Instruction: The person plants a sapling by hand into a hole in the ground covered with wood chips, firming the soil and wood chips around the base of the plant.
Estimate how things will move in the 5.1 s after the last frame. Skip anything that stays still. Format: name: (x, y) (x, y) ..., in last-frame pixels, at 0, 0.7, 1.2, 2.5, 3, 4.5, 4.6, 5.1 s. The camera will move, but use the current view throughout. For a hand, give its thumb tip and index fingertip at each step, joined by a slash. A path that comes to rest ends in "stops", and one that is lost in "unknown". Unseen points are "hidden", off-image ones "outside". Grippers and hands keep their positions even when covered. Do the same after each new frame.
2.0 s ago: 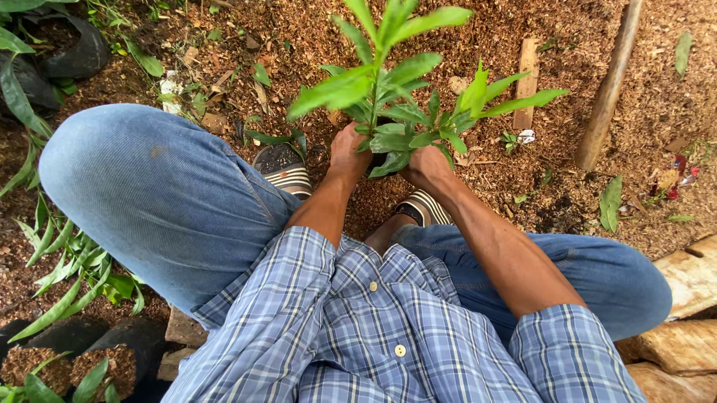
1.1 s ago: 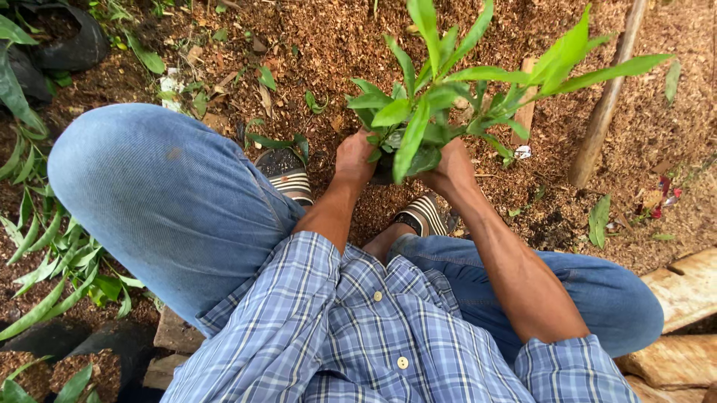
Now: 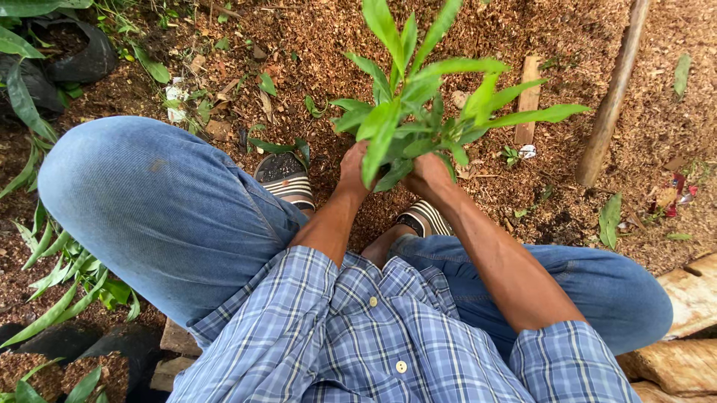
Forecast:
sapling with bright green leaves: (397, 98) (400, 98) (350, 79) (405, 95) (368, 96) (364, 133) (357, 146) (347, 197)
sapling with dark root ball: (462, 125) (505, 121) (563, 82) (619, 210) stops
black plastic nursery bag: (387, 177) (389, 173) (387, 158) (383, 173) (378, 169) (385, 174) (395, 163) (385, 170)
left hand: (382, 158)/(380, 140) (370, 159)/(375, 143) (373, 161)/(364, 138) (382, 157)/(387, 138) (357, 149)/(358, 134) (369, 157)/(371, 146) (365, 156)/(371, 147) (354, 178)/(353, 179)
right hand: (398, 161)/(398, 154) (396, 160)/(398, 146) (475, 82)/(471, 86) (543, 178)/(549, 176) (417, 161)/(418, 151) (412, 133)/(403, 124) (425, 114)/(416, 91) (431, 104)/(412, 84)

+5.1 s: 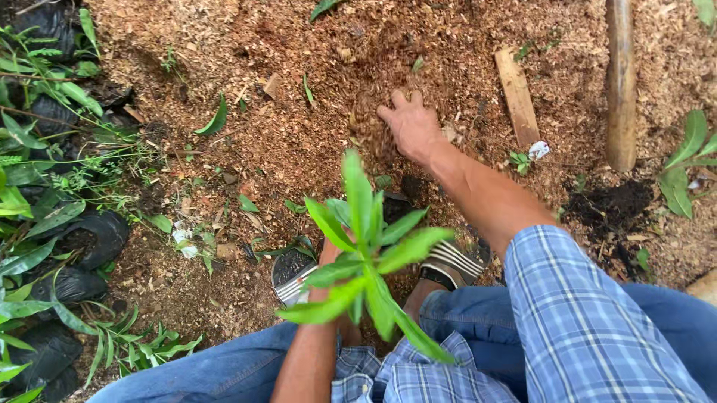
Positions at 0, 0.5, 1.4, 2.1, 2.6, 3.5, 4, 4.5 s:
sapling with bright green leaves: (364, 255) (336, 197) (356, 188) (343, 221) (353, 254) (410, 261) (393, 256) (342, 184)
black plastic nursery bag: (392, 213) (387, 207) (388, 221) (382, 228) (386, 232) (386, 215) (372, 217) (391, 231)
left hand: (363, 236)/(364, 233) (373, 216)/(358, 189) (360, 203)/(352, 178) (351, 212)/(346, 194) (362, 205)/(358, 190) (370, 207)/(368, 196) (378, 243)/(378, 210) (374, 233)/(368, 212)
right hand: (412, 127)/(385, 113) (394, 179)/(389, 145) (400, 209)/(399, 183) (409, 209)/(392, 195) (375, 203)/(372, 193) (398, 222)/(390, 205) (372, 186)/(346, 170) (409, 202)/(400, 166)

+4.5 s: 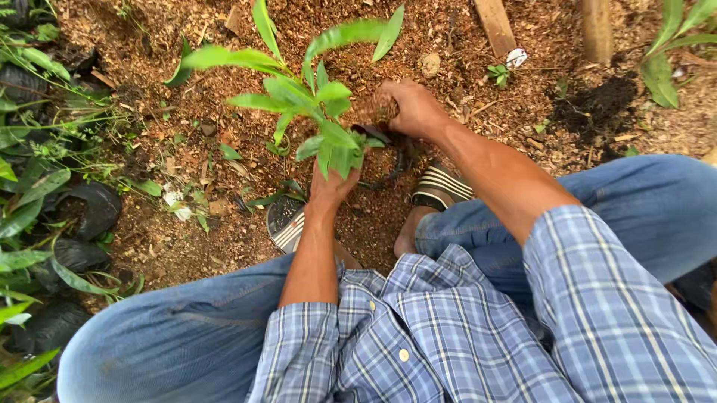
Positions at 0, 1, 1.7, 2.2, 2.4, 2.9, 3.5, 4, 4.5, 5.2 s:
sapling with bright green leaves: (323, 114) (338, 133) (345, 148) (354, 159) (361, 159) (412, 180) (438, 140) (440, 126) (444, 131) (431, 120)
black plastic nursery bag: (379, 157) hidden hidden hidden hidden hidden (384, 129) (380, 134) (378, 136) (372, 135)
left hand: (361, 162)/(353, 140) (346, 143)/(340, 131) (350, 141)/(344, 135) (360, 139)/(356, 134) (358, 139)/(354, 135) (362, 134)/(361, 132) (368, 132)/(365, 108) (363, 114)/(364, 109) (354, 113)/(348, 109) (346, 133)/(346, 136)
right hand: (393, 126)/(379, 91) (398, 150)/(384, 124) (399, 131)/(401, 103) (413, 110)/(417, 84) (396, 142)/(403, 121) (391, 118)/(388, 123) (417, 55)/(424, 54) (391, 121)/(392, 120) (384, 123)/(382, 122) (384, 124)/(381, 123)

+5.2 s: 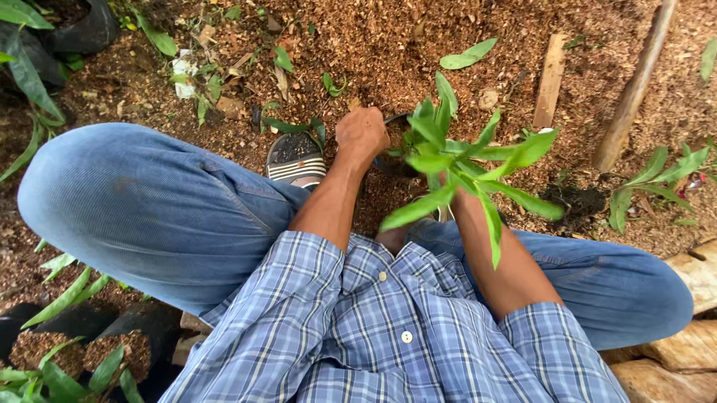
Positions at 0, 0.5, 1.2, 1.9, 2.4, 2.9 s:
sapling with bright green leaves: (454, 160) (452, 149) (448, 126) (449, 126) (435, 129) (443, 126)
black plastic nursery bag: (399, 143) (398, 142) (392, 144) (391, 156) stops
left hand: (379, 128)/(376, 130) (387, 140)/(376, 142) (386, 126)/(372, 125) (375, 142)/(386, 108) (373, 136)/(385, 120) (383, 121)/(391, 126)

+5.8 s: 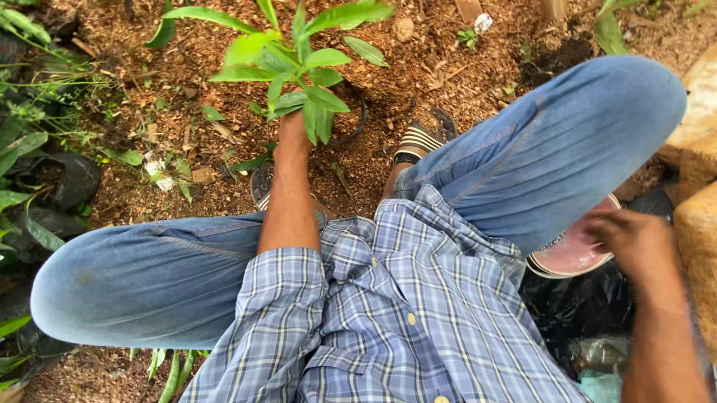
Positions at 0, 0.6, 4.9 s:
right hand: (596, 222)/(590, 219) (375, 92)/(366, 88) (323, 76)/(321, 92)

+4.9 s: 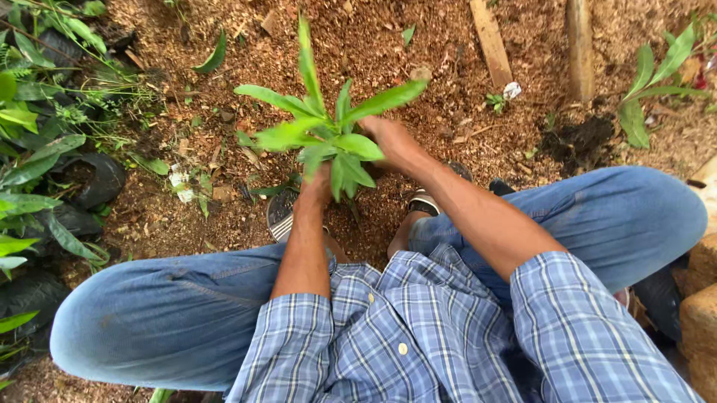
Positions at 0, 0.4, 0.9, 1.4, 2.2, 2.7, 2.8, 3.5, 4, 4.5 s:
sapling with bright green leaves: (333, 132) (333, 138) (352, 178) (353, 169) (362, 180) (385, 192) (387, 191) (380, 213) (378, 198) (391, 184)
black plastic nursery bag: (364, 166) (363, 170) hidden hidden hidden (353, 153) (355, 156) (355, 167) (367, 164) hidden
left hand: (333, 160)/(341, 144) (331, 160)/(337, 145) (331, 156)/(332, 143) (342, 144)/(341, 133) (329, 142)/(325, 134) (338, 146)/(339, 130) (343, 144)/(338, 128) (334, 159)/(329, 138) (334, 143)/(343, 129) (365, 183)/(356, 135)
right hand: (355, 120)/(350, 133) (359, 148)/(356, 136) (372, 131)/(364, 121) (383, 145)/(383, 127) (367, 129)/(347, 96) (373, 129)/(363, 122) (373, 135)/(366, 115) (372, 86)/(344, 52) (375, 147)/(346, 137) (400, 160)/(387, 126)

